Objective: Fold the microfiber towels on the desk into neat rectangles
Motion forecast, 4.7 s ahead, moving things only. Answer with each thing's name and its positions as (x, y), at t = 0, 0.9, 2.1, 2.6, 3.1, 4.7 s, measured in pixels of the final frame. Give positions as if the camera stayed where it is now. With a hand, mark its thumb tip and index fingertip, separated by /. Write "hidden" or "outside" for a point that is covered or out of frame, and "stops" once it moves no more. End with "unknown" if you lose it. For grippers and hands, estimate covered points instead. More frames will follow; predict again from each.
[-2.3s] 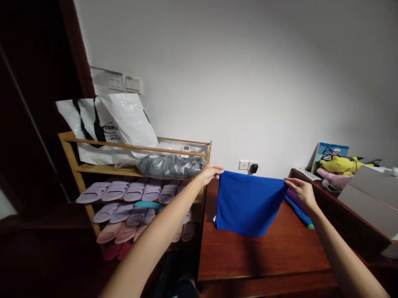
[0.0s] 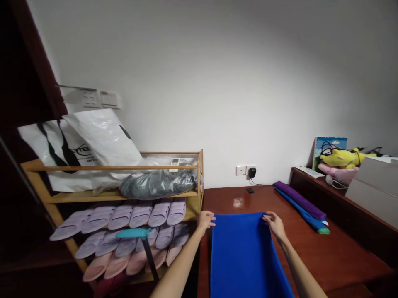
plain blue microfiber towel: (243, 252) (239, 246) hidden (238, 237) (237, 232) (238, 238)
left hand: (217, 215)/(216, 213) (230, 225)/(228, 216) unknown
right hand: (264, 215)/(263, 213) (245, 220)/(248, 212) unknown

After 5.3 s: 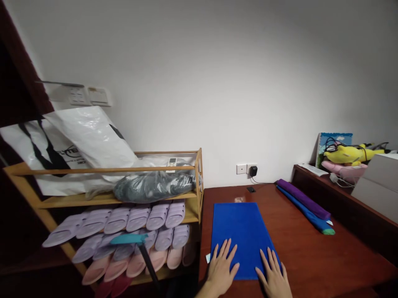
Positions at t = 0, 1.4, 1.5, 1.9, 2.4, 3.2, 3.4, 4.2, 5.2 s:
plain blue microfiber towel: (240, 234) (226, 208) stops
blue towel with green trim: (305, 211) (305, 211) (305, 211) (305, 211) (305, 211) (305, 211) (305, 211) (299, 209) (286, 223)
left hand: (238, 266)/(238, 246) (221, 226)/(222, 214) (221, 230)/(224, 218) (223, 237)/(223, 223) (220, 236)/(221, 224) (242, 244)/(241, 227) (243, 244)/(241, 227) (242, 245)/(240, 228) (241, 247)/(242, 230)
right hand: (256, 270)/(261, 251) (239, 225)/(243, 215) (241, 226)/(243, 218) (244, 233)/(245, 226) (243, 233)/(244, 225) (295, 222)/(297, 219) (311, 218)/(314, 217) (314, 222)/(316, 224) (292, 212)/(293, 209)

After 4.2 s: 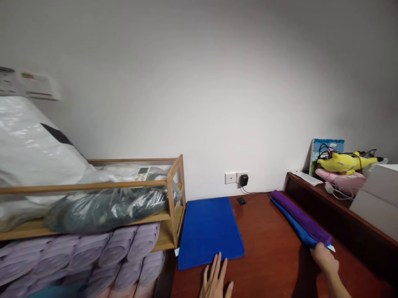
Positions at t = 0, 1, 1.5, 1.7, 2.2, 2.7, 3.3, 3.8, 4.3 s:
blue towel with green trim: (296, 227) (285, 266) outside outside outside outside outside outside outside
left hand: (229, 283)/(227, 258) (226, 293)/(228, 267) outside outside/(210, 297) (216, 253)/(209, 239) outside outside outside outside
right hand: (314, 244)/(315, 247) (293, 249)/(293, 241) outside outside outside outside/(233, 295) outside outside/(251, 291) outside

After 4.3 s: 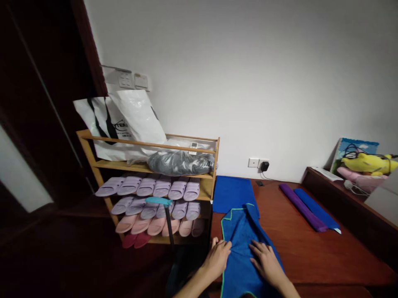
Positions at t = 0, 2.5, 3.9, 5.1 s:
blue towel with green trim: (246, 251) (263, 244) (263, 256) (255, 240)
left hand: (228, 250)/(232, 252) (251, 242)/(250, 222) (229, 252)/(230, 233) (213, 215)/(211, 217)
right hand: (252, 258)/(249, 244) (311, 249)/(311, 245) (308, 259)/(303, 253) (310, 228)/(309, 232)

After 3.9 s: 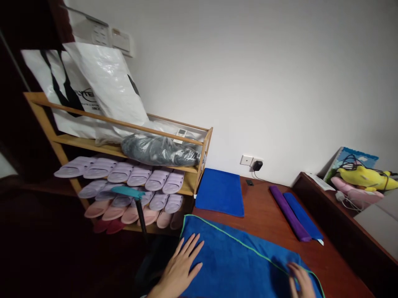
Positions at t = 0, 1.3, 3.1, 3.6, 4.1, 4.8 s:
blue towel with green trim: (239, 269) (234, 247) (244, 234) (242, 231) (239, 230) (243, 240)
left hand: (200, 263)/(206, 241) (191, 215)/(189, 217) (201, 192)/(200, 194) (205, 193)/(204, 192) (207, 195)/(207, 188) (204, 259)/(212, 240)
right hand: (287, 275)/(282, 267) (294, 238)/(292, 241) (296, 216)/(296, 218) (289, 207)/(290, 210) unknown

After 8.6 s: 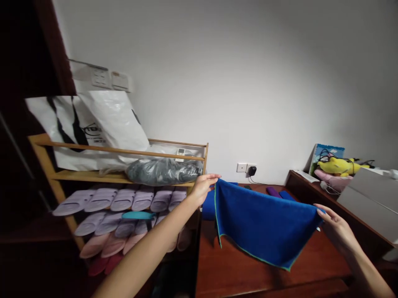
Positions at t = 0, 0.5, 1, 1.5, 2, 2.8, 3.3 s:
blue towel with green trim: (261, 223) (249, 213) (258, 222) (262, 221) (256, 225) (269, 247) (247, 260)
left hand: (220, 181)/(221, 178) (212, 182)/(212, 178) (222, 190)/(219, 186) (225, 189)/(223, 186) (216, 189)/(214, 190) (209, 205)/(205, 210) (207, 216)/(201, 218)
right hand: (317, 212)/(313, 206) (298, 196)/(298, 194) (303, 205)/(304, 200) (308, 204)/(307, 200) (307, 212)/(309, 215) (343, 232)/(343, 232) (293, 219)/(294, 222)

